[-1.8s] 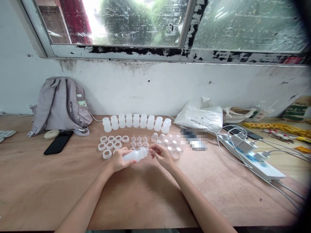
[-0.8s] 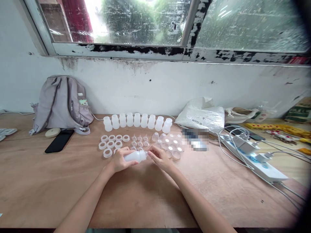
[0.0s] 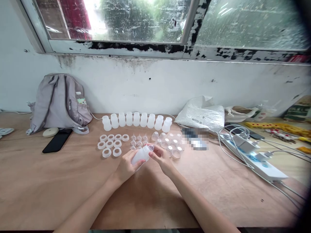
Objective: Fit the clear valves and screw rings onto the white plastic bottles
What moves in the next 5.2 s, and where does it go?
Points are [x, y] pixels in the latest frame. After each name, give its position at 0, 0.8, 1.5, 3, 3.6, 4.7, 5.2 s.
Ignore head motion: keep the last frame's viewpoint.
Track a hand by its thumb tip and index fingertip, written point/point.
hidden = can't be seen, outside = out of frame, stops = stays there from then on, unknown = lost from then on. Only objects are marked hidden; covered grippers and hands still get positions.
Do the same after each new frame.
white plastic bottle: [139, 157] [141, 162] [141, 161] [141, 162] [140, 164] [98, 127] [99, 129]
screw ring with clear valve: [147, 150] [146, 149] [149, 151] [149, 153] [148, 155] [96, 121] [96, 122]
clear dome cap: hidden hidden [167, 145] [151, 150] [150, 153] [95, 119] [96, 120]
left hand: [144, 160]/[143, 153] [148, 162]/[146, 156] [148, 163]/[144, 152] [147, 166]/[143, 158] [146, 164]/[142, 158] [101, 131]/[95, 125] [103, 132]/[98, 128]
right hand: [149, 153]/[146, 146] [153, 148]/[150, 143] [165, 146]/[165, 144] [155, 148]/[153, 149] [153, 148]/[152, 150] [152, 147]/[146, 150] [145, 152]/[143, 155]

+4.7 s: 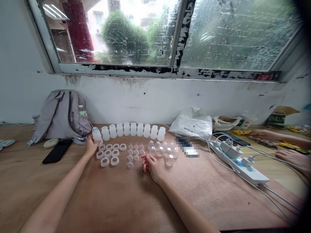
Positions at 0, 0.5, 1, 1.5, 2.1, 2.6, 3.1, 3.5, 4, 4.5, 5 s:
white screw ring: [115, 161] [115, 161] [117, 159] [134, 166] [133, 167] [136, 166] [139, 165] [139, 165] [140, 166] [131, 160] [130, 164]
clear nipple valve: [130, 166] [130, 166] [131, 168] [135, 165] [133, 166] [136, 165] [137, 163] [138, 166] [139, 167] [136, 159] [133, 165]
left hand: [100, 140]/[94, 135] [102, 142]/[97, 137] [120, 161]/[119, 162] [138, 170]/[138, 162] [138, 171]/[135, 165] [134, 160]/[133, 163] [135, 162]/[136, 160] [137, 168]/[138, 167] [136, 170]/[138, 169] [131, 159]/[132, 158] [134, 162]/[134, 164]
right hand: [147, 154]/[142, 157] [140, 159]/[139, 163] [133, 170]/[132, 165] [142, 163]/[138, 161] [141, 164]/[138, 163] [142, 168]/[135, 160] [141, 166]/[141, 165] [141, 166]/[142, 165] [141, 167]/[143, 166] [140, 161]/[138, 158] [136, 168]/[137, 171]

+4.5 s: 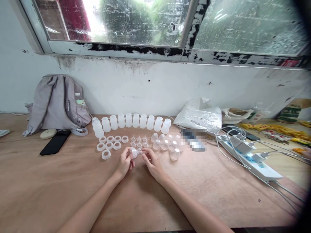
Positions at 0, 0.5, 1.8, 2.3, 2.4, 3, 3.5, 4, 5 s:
white screw ring: [134, 153] [133, 158] [142, 150] [146, 145] [146, 146] [144, 147] [141, 150] stops
clear nipple valve: [139, 153] [137, 159] [144, 153] [148, 149] stops
white plastic bottle: [106, 125] [106, 125] [107, 123] [129, 140] [134, 152] [133, 150] [130, 149] [130, 149] [133, 151]
left hand: [134, 153]/[135, 151] [137, 156]/[137, 158] [110, 123]/[107, 121] [123, 136]/[123, 134] [127, 143]/[128, 141] [137, 155]/[130, 143] [129, 152]/[136, 147] stops
right hand: [144, 155]/[142, 152] [140, 162]/[140, 165] [147, 154]/[147, 158] [149, 151]/[148, 154] [149, 150]/[149, 153] [150, 151]/[148, 151] [149, 152]/[147, 151] [149, 151]/[148, 157] [149, 150]/[148, 151]

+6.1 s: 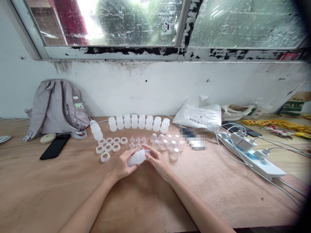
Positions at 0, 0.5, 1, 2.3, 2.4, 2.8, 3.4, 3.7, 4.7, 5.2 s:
white screw ring: [143, 154] [145, 154] [146, 153] [142, 148] [140, 146] [141, 147] [143, 151] [144, 155] [150, 159] [149, 160]
clear nipple valve: [146, 151] [148, 152] [149, 150] [145, 144] [143, 141] [144, 143] [148, 147] [149, 152] [153, 157] [153, 158]
white plastic bottle: [136, 159] [138, 159] [139, 159] [136, 154] [134, 153] [135, 153] [135, 157] [136, 159] [141, 164] [142, 165]
clear dome cap: [155, 145] [155, 145] [155, 145] [154, 146] [155, 146] [156, 148] [159, 146] [157, 147] [154, 157] [154, 158]
left hand: [138, 165]/[138, 149] [141, 164]/[140, 152] [142, 165]/[140, 156] [140, 160]/[137, 148] [139, 158]/[135, 147] [138, 159]/[135, 147] [139, 161]/[138, 148] [140, 164]/[139, 151] [144, 169]/[145, 156] [143, 170]/[145, 157]
right hand: [146, 154]/[143, 147] [145, 153]/[145, 155] [145, 156]/[144, 151] [155, 148]/[153, 139] [156, 147]/[154, 138] [158, 147]/[155, 140] [163, 142]/[165, 139] [161, 144]/[159, 141] [152, 151]/[151, 153] [151, 153]/[150, 155]

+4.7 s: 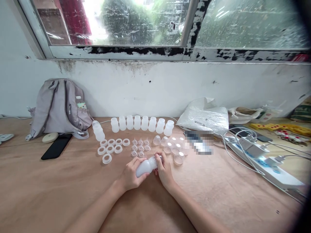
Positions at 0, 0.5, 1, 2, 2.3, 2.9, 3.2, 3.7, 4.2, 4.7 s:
white screw ring: [153, 162] [153, 164] [152, 151] [130, 136] [110, 123] [107, 124] stops
clear nipple valve: [157, 161] [157, 162] [154, 148] hidden hidden hidden hidden hidden hidden hidden
white plastic bottle: [144, 168] [145, 169] [146, 161] [132, 147] [111, 131] [108, 130] stops
clear dome cap: [158, 161] [157, 161] [154, 148] [129, 132] [108, 119] [106, 120] stops
left hand: [147, 174]/[148, 159] [147, 174]/[148, 161] [144, 166]/[146, 152] [129, 132]/[129, 128] [111, 116]/[109, 116] [108, 119]/[105, 119] [107, 118]/[105, 118] [106, 118]/[104, 117] [124, 149]/[126, 143] [123, 152]/[124, 146]
right hand: [156, 155]/[155, 157] [154, 157]/[153, 159] [160, 151]/[153, 152] [157, 152]/[151, 152] [155, 152]/[150, 153] [153, 151]/[149, 154] [154, 151]/[149, 154] [152, 151]/[148, 154] [146, 159]/[144, 155] [141, 155]/[140, 154]

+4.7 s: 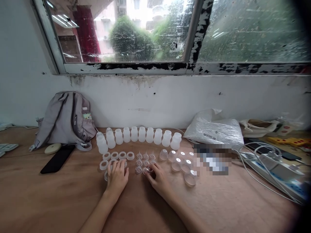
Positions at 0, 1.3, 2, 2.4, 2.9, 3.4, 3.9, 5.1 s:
white screw ring: [123, 164] [143, 186] [142, 179] [147, 176] [148, 177] [146, 176] [138, 179] [150, 165]
clear nipple valve: [146, 170] [143, 184] [140, 176] [145, 174] [146, 179] [145, 177] [142, 180] [154, 167]
left hand: [126, 168]/[128, 161] [147, 195]/[147, 182] [140, 172]/[141, 176] [142, 174]/[145, 171] [144, 181]/[145, 179] [142, 179]/[144, 176] [139, 172]/[142, 174] [130, 145]/[126, 138]
right hand: [147, 172]/[146, 170] [153, 176]/[147, 170] [151, 183]/[143, 174] [150, 177]/[151, 177] [149, 178]/[150, 176] [146, 177]/[145, 174] [143, 179]/[142, 183] [154, 168]/[157, 178]

